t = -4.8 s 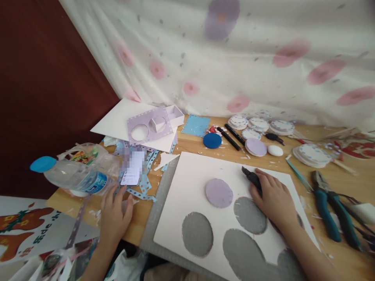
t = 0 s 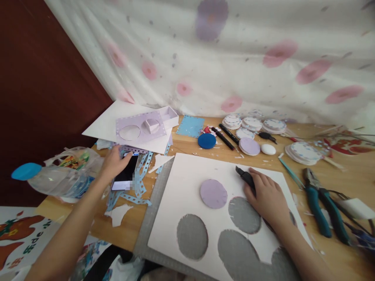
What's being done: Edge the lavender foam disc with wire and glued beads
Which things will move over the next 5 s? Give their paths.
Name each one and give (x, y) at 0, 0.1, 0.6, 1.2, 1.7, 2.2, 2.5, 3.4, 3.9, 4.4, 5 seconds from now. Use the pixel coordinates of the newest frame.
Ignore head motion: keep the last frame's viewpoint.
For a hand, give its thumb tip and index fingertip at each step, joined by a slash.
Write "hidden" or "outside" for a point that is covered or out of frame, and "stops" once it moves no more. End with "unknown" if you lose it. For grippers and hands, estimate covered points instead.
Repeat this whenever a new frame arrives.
blue dotted paper strip: hidden hidden hidden hidden hidden hidden hidden (143, 246) (210, 222) (217, 216) (213, 219)
pair of thin silver wires: hidden hidden hidden hidden hidden hidden hidden hidden (226, 212) (237, 229) (217, 222)
left hand: (131, 153)/(124, 148) (127, 157)/(121, 149) (118, 182)/(118, 172) (138, 163)/(124, 154) (134, 164)/(122, 154) (141, 156)/(142, 156) (142, 158)/(140, 159) (143, 251)/(140, 249) (212, 245)/(211, 240) (205, 196)/(206, 198) (203, 193)/(200, 199)
right hand: (246, 183)/(248, 174) (247, 183)/(248, 174) (246, 184)/(248, 175) (247, 183)/(247, 175) (247, 183)/(247, 175) (247, 183)/(248, 175) (247, 183)/(248, 174) (236, 177)/(243, 162) (218, 193)/(209, 202) (221, 196)/(218, 215) (224, 232)/(226, 252)

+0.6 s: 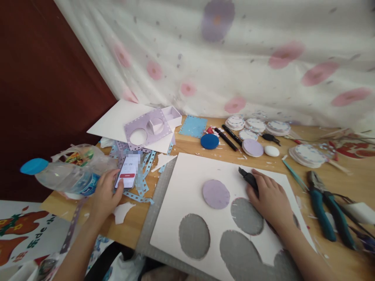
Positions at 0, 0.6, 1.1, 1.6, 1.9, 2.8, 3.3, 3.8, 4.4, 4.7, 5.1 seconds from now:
blue dotted paper strip: hidden hidden hidden hidden hidden (147, 242) (213, 222) (220, 215) (215, 218) (221, 213) (223, 213)
pair of thin silver wires: hidden hidden hidden hidden hidden hidden (229, 211) (240, 229) (219, 222) (225, 217) (224, 212)
left hand: (121, 180)/(121, 170) (141, 162)/(127, 152) (137, 162)/(125, 152) (144, 155)/(145, 154) (145, 156)/(143, 157) (147, 247)/(144, 246) (215, 244)/(214, 239) (208, 196)/(209, 197) (205, 193)/(202, 198) (213, 198)/(207, 206) (225, 198)/(220, 204)
right hand: (249, 185)/(251, 176) (249, 184)/(250, 176) (250, 184)/(250, 176) (250, 184)/(251, 176) (250, 184)/(251, 175) (240, 177)/(246, 162) (222, 193)/(212, 202) (224, 195)/(221, 214) (227, 232)/(228, 252) (233, 230)/(233, 247) (230, 221)/(228, 236)

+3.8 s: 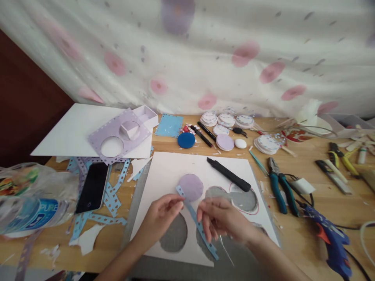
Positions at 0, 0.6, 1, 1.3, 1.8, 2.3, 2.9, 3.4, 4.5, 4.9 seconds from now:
blue dotted paper strip: (197, 222) (195, 220) (200, 215) (202, 214) (196, 214) (71, 121) hidden hidden hidden hidden
pair of thin silver wires: (215, 233) (199, 223) (203, 218) (203, 212) (202, 216) (235, 197) (239, 188) (200, 186) (190, 236) (193, 235)
single thin silver wire: hidden hidden hidden hidden hidden (68, 122) (83, 134) stops
left hand: (184, 204)/(186, 203) (183, 199)/(182, 203) (191, 203)/(187, 210) (202, 200)/(198, 205) (205, 204)/(199, 213) (84, 124)/(84, 129) (134, 153)/(137, 154) (160, 206)/(167, 198) (189, 223)/(187, 227) (187, 224)/(189, 227)
right hand: (199, 201)/(198, 220) (206, 233)/(209, 250) (211, 230)/(212, 245) (208, 221)/(208, 235) (204, 222)/(201, 237) (228, 197)/(222, 209) (234, 189)/(222, 190) (196, 184)/(189, 198) (195, 238)/(197, 245) (200, 231)/(201, 244)

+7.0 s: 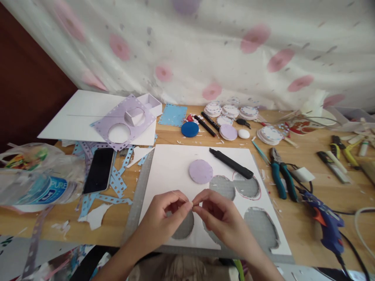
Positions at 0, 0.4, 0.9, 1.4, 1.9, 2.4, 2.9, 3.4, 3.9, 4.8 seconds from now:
pair of thin silver wires: (193, 206) (192, 208) (190, 207) (190, 205) (190, 205) (191, 208) (195, 208) (199, 225) (195, 210) (192, 194)
left hand: (193, 203)/(192, 211) (192, 205)/(189, 219) (190, 201)/(190, 216) (191, 201)/(191, 211) (190, 199)/(189, 214) (194, 201)/(187, 218) (193, 205)/(193, 208) (200, 228)/(194, 243) (191, 217)/(196, 216) (191, 192)/(188, 202)
right hand: (194, 207)/(192, 207) (193, 208)/(191, 209) (190, 205)/(191, 207) (190, 205)/(192, 205) (191, 206)/(191, 206) (198, 210)/(190, 211) (205, 210)/(195, 216) (201, 221)/(202, 220) (195, 208)/(196, 210) (199, 196)/(200, 201)

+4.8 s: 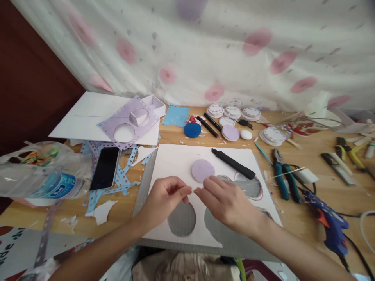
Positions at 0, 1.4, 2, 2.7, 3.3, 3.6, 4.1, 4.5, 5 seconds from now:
pair of thin silver wires: (194, 191) (198, 196) (197, 204) (194, 191) (195, 197) (194, 195) (196, 199) stops
left hand: (194, 188)/(190, 198) (193, 194)/(190, 203) (185, 215)/(193, 211) (176, 194)/(185, 193) (188, 201)/(188, 207) (183, 196)/(184, 201) (178, 206)/(189, 194) (189, 204)/(188, 215) (174, 204)/(184, 191)
right hand: (201, 193)/(202, 198) (213, 200)/(210, 204) (201, 213)/(207, 211) (216, 178)/(211, 178) (206, 200)/(209, 205) (212, 198)/(205, 195) (202, 210)/(208, 207) (207, 197)/(211, 205) (207, 199)/(210, 204)

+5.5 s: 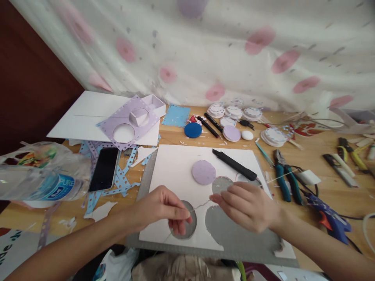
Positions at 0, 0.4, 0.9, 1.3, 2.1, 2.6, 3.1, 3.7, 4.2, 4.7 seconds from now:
pair of thin silver wires: (201, 205) (200, 201) (198, 198) (199, 192) (197, 197) (197, 202) (193, 204) (193, 210) (194, 204) (200, 196)
left hand: (191, 211)/(188, 226) (176, 205)/(188, 194) (182, 203)/(182, 211) (178, 194)/(183, 197) (180, 200)/(177, 205) (176, 207)/(172, 209) (168, 200)/(171, 204) (165, 211)/(173, 203) (174, 203)/(174, 207) (184, 204)/(178, 208)
right hand: (220, 200)/(223, 206) (214, 201)/(215, 208) (219, 199)/(219, 205) (223, 192)/(214, 183) (218, 200)/(213, 201) unknown

